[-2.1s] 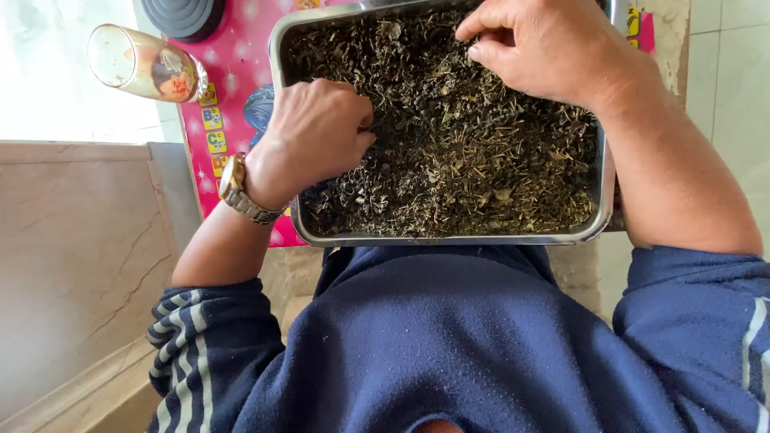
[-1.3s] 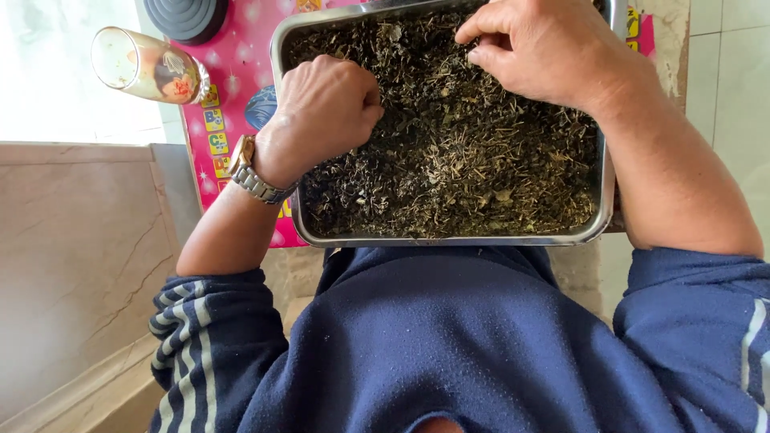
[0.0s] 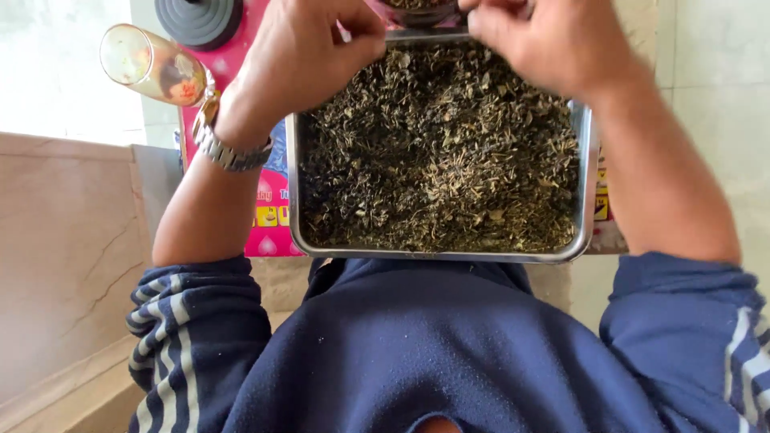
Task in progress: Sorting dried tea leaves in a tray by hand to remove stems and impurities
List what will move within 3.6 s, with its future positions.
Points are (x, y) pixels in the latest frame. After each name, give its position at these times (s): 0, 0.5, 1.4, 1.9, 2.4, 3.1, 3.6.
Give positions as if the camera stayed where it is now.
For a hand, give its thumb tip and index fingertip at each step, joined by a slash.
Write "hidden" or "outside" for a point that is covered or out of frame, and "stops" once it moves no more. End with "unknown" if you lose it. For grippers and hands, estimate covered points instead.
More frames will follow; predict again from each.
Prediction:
left hand: (377, 38)/(382, 46) (436, 159)/(419, 163) (410, 147)/(404, 148) (387, 158)/(388, 151) (384, 158)/(388, 152) (417, 143)/(407, 152) (441, 145)/(429, 152)

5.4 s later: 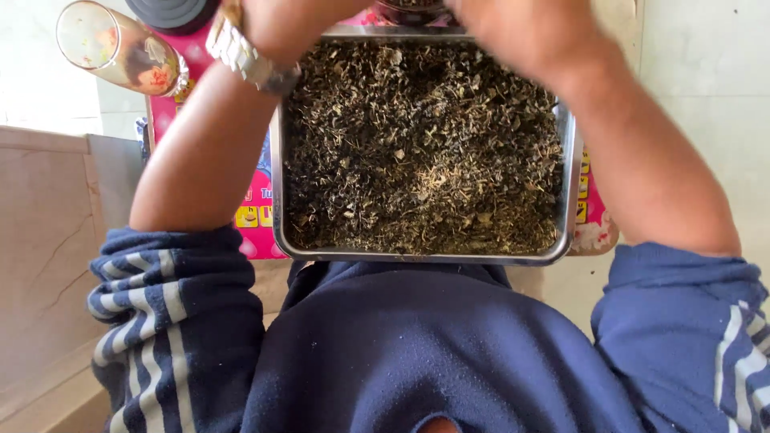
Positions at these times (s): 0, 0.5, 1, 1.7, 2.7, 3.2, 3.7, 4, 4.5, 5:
left hand: (377, 2)/(360, 24) (361, 88)/(359, 97) (367, 123)/(367, 118) (363, 101)/(361, 105) (359, 100)/(357, 104) (380, 145)/(378, 148) (387, 146)/(376, 151) (419, 134)/(404, 143) (414, 131)/(409, 130) (375, 146)/(363, 162)
right hand: (454, 15)/(476, 16) (433, 171)/(427, 161) (448, 139)/(453, 135) (437, 155)/(440, 161) (445, 126)/(433, 129) (445, 119)/(441, 121) (449, 118)/(450, 124) (450, 114)/(452, 122) (456, 108)/(457, 118) (450, 112)/(455, 123)

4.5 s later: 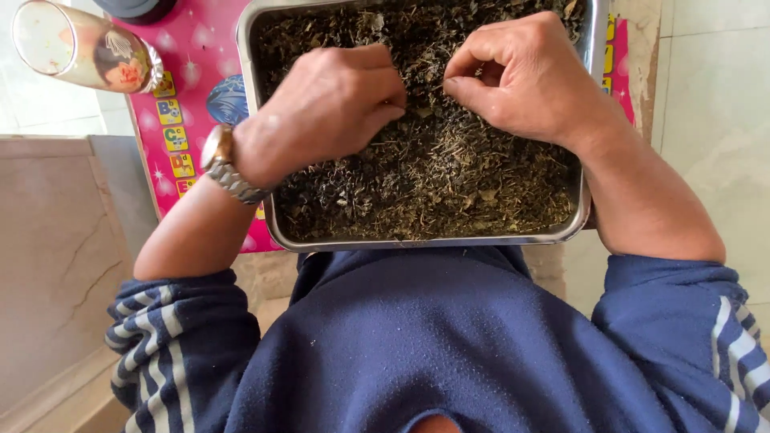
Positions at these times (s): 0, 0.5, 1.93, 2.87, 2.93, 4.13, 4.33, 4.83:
dried tea leaves: (421, 125) (419, 127) (405, 125) (410, 124) (411, 123) (413, 142) stops
left hand: (401, 106)/(397, 105) (365, 124)/(353, 144) (352, 40)/(354, 47) (343, 115)/(347, 112) (359, 114)/(349, 114) (403, 83)/(407, 74) (397, 68)/(403, 60) (402, 58)/(403, 51)
right hand: (446, 75)/(448, 87) (440, 80)/(447, 92) (412, 128)/(409, 122) (433, 91)/(438, 93) (433, 91)/(438, 93) (435, 86)/(434, 81) (419, 69)/(418, 66) (406, 68)/(410, 57)

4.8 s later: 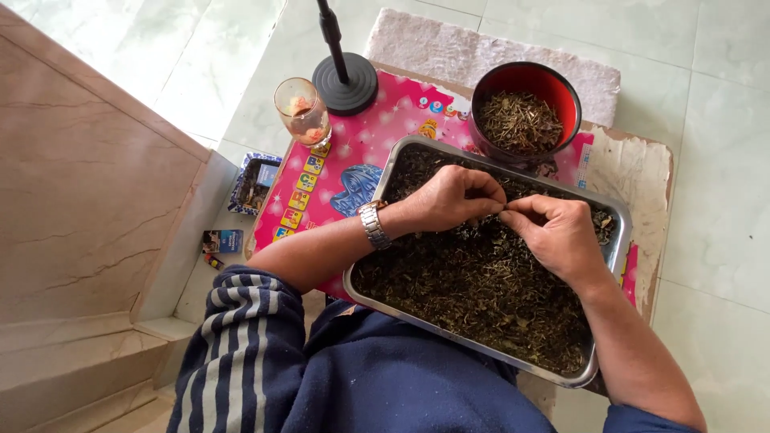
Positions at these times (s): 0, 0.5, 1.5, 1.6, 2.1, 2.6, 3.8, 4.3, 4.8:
left hand: (500, 207)/(501, 204) (497, 214)/(498, 210) (495, 215)/(498, 213) (496, 208)/(497, 205) (491, 204)/(492, 204) (474, 272)/(464, 255) (468, 238)/(460, 233) (472, 241)/(459, 237) (467, 251)/(461, 244)
right hand: (500, 214)/(503, 209) (497, 217)/(502, 213) (500, 217)/(503, 214) (514, 203)/(513, 202) (527, 123)/(536, 96) (500, 251)/(497, 241) (493, 257)/(494, 249) (497, 254)/(498, 251) (491, 262)/(488, 252)

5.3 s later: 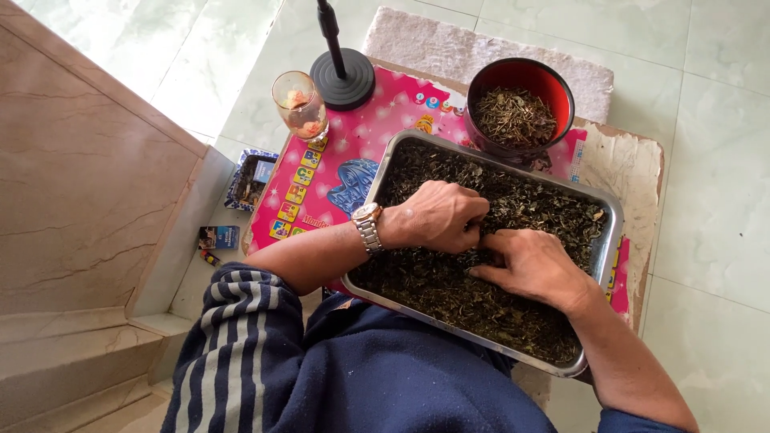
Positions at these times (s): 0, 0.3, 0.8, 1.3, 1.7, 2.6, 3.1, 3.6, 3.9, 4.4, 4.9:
left hand: (475, 229)/(468, 224) (475, 229)/(469, 223) (471, 236)/(461, 230) (479, 221)/(482, 219) (479, 226)/(463, 218) (492, 212)/(489, 210) (484, 201)/(493, 196) (487, 235)/(499, 196) (472, 229)/(495, 200) (447, 198)/(468, 197) (454, 200)/(461, 204)
right hand: (477, 266)/(484, 255) (486, 254)/(491, 252) (491, 243)/(496, 235) (496, 240)/(494, 235) (509, 229)/(518, 233) (503, 221)/(505, 214) (509, 215)/(510, 205) (525, 254)/(523, 227) (497, 240)/(494, 207) (530, 221)/(520, 202) (497, 242)/(484, 234)

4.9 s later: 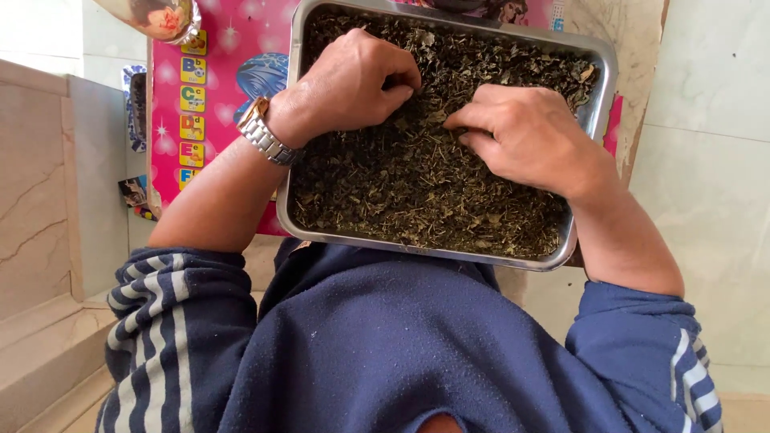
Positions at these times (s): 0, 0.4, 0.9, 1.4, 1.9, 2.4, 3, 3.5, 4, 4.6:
left hand: (402, 87)/(412, 91) (400, 87)/(412, 88) (401, 86)/(412, 87) (401, 86)/(411, 88) (402, 85)/(411, 87) (402, 84)/(411, 89) (403, 84)/(411, 87) (404, 82)/(412, 87) (401, 83)/(412, 90) (428, 137)/(430, 108)
right hand: (465, 135)/(448, 126) (456, 135)/(460, 124) (460, 122)/(460, 116) (462, 133)/(457, 121) (464, 131)/(462, 132) (478, 116)/(469, 130) (473, 126)/(478, 127) (482, 82)/(486, 87) (507, 57)/(505, 61) (452, 133)/(447, 109)

